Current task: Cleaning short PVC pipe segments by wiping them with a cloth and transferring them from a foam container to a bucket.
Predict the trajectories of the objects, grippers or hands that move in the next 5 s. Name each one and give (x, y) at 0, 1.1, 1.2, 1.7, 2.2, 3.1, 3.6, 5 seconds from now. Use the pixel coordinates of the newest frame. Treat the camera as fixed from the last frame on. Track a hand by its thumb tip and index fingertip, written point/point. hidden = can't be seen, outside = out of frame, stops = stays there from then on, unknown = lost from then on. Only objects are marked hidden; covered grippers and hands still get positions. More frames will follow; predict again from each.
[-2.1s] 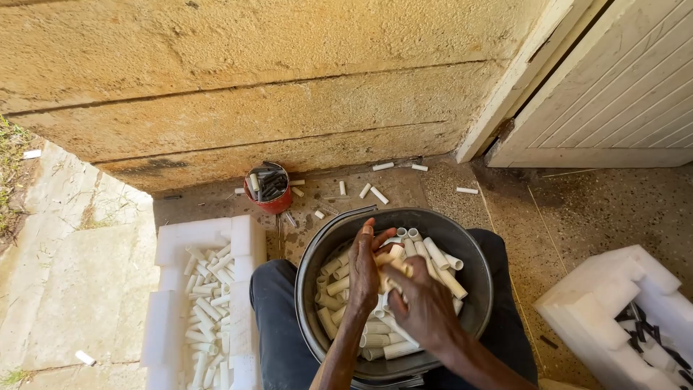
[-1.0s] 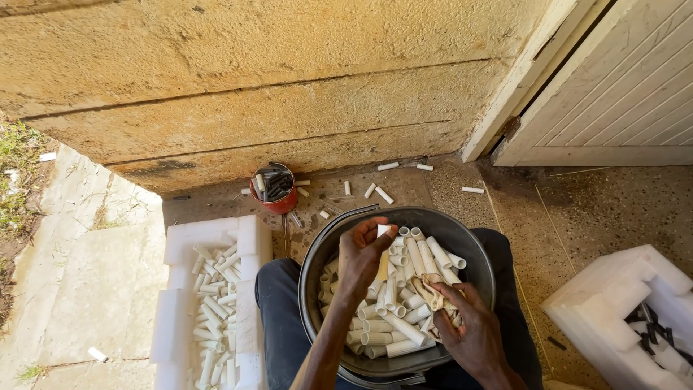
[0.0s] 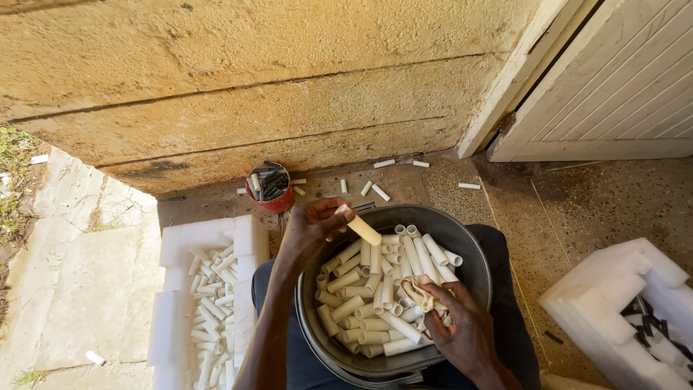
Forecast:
beige wiping cloth: (426, 296) (428, 297) (428, 299) (426, 300) (424, 301) (426, 300) (425, 285) (382, 280)
left hand: (354, 214)/(355, 211) (179, 307)/(184, 318) (191, 300)/(195, 304) (347, 261)/(344, 246) (383, 267)/(380, 266) (381, 255)/(365, 257) (368, 244)/(384, 232) (371, 239)/(382, 235)
right hand: (432, 311)/(424, 284) (436, 306)/(428, 286) (437, 308)/(427, 286) (434, 310)/(426, 287) (432, 314)/(424, 287) (432, 314)/(424, 286) (427, 285)/(429, 260) (385, 280)/(384, 259)

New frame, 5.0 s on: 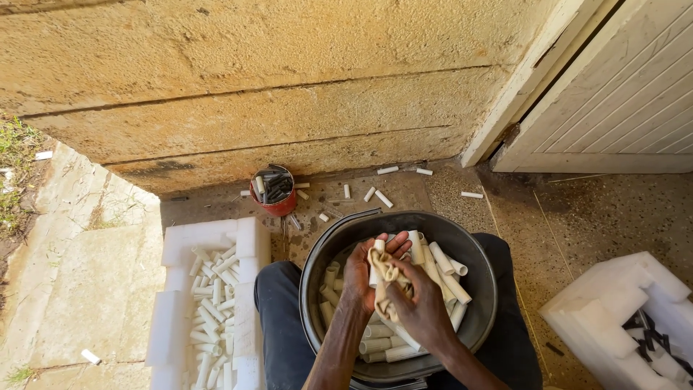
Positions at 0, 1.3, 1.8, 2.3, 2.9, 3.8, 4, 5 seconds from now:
beige wiping cloth: (387, 282) (400, 266) (402, 276) (404, 279) (419, 304) (436, 298) stops
short white PVC pipe: (376, 261) (381, 261) (387, 263) (389, 267) (389, 249) (230, 334) (185, 304) hidden
left hand: (375, 241)/(387, 238) (385, 239)/(403, 240) (385, 243)/(406, 234) (394, 244)/(413, 243) (398, 240)/(393, 236) (216, 335)/(225, 330) (175, 315)/(176, 318) (407, 260)/(392, 258)
right hand: (390, 282)/(389, 261) (395, 255)/(392, 244) (392, 259)/(398, 275) (395, 267)/(383, 261) (398, 321)/(405, 297) (413, 316)/(435, 285) (414, 315)/(436, 289) (412, 318)/(430, 301)

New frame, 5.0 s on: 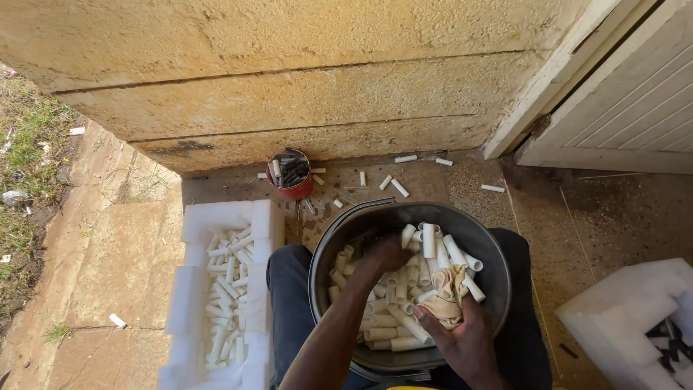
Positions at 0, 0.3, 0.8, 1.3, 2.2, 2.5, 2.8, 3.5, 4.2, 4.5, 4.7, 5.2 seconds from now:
beige wiping cloth: (445, 296) (446, 297) (445, 298) (447, 295) (446, 292) (445, 293) (448, 292) (428, 265) (410, 244) (418, 237) (437, 245) (411, 241)
short white PVC pipe: hidden hidden hidden hidden (409, 217) (393, 239) (400, 237) (403, 262) (399, 252) (398, 248) (397, 245) (402, 250)
left hand: (417, 251)/(403, 248) (403, 258)/(391, 257) (420, 350)/(407, 297) (389, 276)/(396, 263) (415, 220)/(412, 222) (372, 247)/(385, 233) (402, 247)/(406, 228) (418, 266)/(418, 257) (391, 232)/(403, 218) (396, 235)/(404, 215) (395, 237)/(389, 218) (409, 249)/(396, 226)
right hand: (418, 310)/(438, 294) (419, 312)/(440, 283) (424, 310)/(442, 289) (421, 308)/(441, 291) (419, 307)/(439, 291) (418, 308)/(438, 289) (419, 308)/(438, 284) (424, 278)/(425, 252) (412, 251)/(406, 253) (419, 239)/(422, 240) (445, 229)/(434, 244) (418, 239)/(413, 255)

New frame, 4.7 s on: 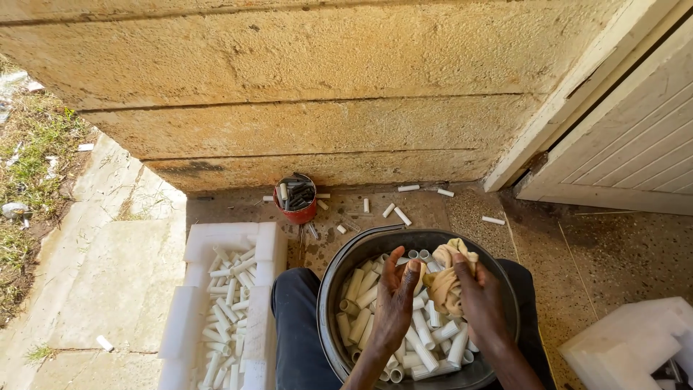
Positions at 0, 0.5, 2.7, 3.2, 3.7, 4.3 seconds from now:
beige wiping cloth: (449, 275) (425, 269) (420, 298) (431, 306) (422, 308) (409, 306)
left hand: (414, 265)/(404, 246) (427, 277)/(410, 254) (426, 270)/(399, 270) (440, 286)/(434, 288) (434, 295)/(430, 292) (419, 275)/(422, 277)
right hand: (458, 259)/(446, 274) (433, 268)/(427, 284) unknown

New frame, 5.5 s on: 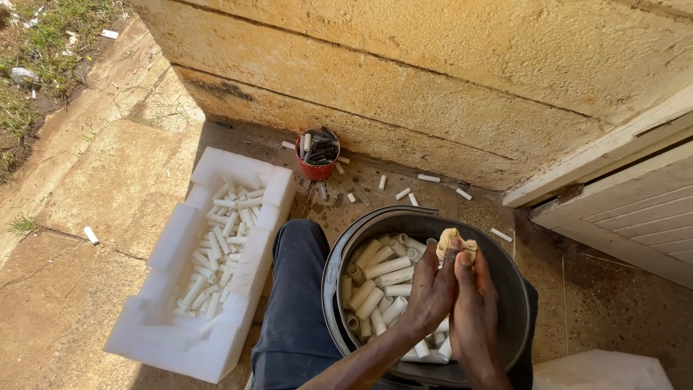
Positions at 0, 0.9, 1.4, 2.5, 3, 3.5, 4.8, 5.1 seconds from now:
beige wiping cloth: (453, 247) (469, 279) (475, 276) (483, 289) (484, 295) (468, 301) (481, 317) (482, 316)
short white PVC pipe: hidden (444, 257) (457, 270) (462, 292) (483, 292) (445, 266) (422, 281) (327, 221)
left hand: (458, 240)/(460, 263) (441, 248)/(446, 239) (460, 266)/(465, 245) (473, 328)/(465, 254) (494, 323)/(473, 247) (460, 285)/(428, 234) (437, 286)/(417, 249) (339, 234)/(311, 202)
right hand: (452, 277)/(466, 259) (481, 255)/(473, 253) (471, 257)/(463, 262) (464, 277)/(460, 269) (490, 266)/(463, 263) (460, 289)/(452, 276) (467, 295)/(468, 314) (468, 294)/(472, 313)

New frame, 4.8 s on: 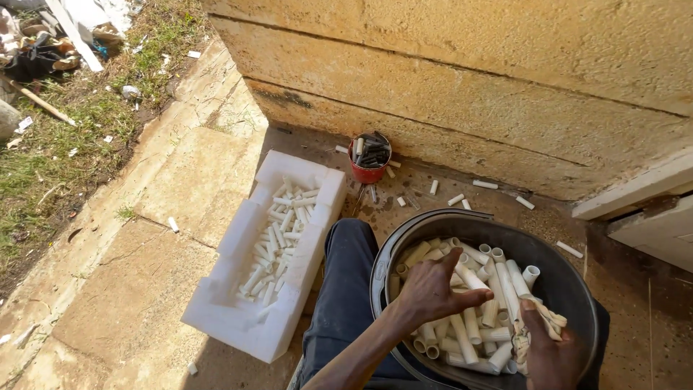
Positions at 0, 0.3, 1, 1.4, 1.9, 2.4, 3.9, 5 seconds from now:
beige wiping cloth: (538, 327) (541, 327) (540, 332) (545, 333) (540, 325) (537, 325) (536, 323) (500, 297)
short white PVC pipe: (473, 281) (379, 216) hidden hidden hidden hidden hidden hidden
short white PVC pipe: hidden hidden hidden hidden hidden (473, 265) (494, 251) (486, 280)
left hand: (488, 285)/(469, 250) (391, 228)/(365, 197) (300, 224)/(294, 219) (436, 273)/(434, 274) (449, 268)/(447, 262) (479, 239)/(487, 272) (496, 249)/(501, 232) (498, 275)/(502, 286)
right hand: (523, 303)/(524, 323) (524, 303)/(529, 324) (532, 306)/(532, 311) (536, 309)/(537, 304) (531, 308)/(532, 302) (526, 308)/(528, 303) (524, 308)/(525, 299) (516, 301)/(511, 278)

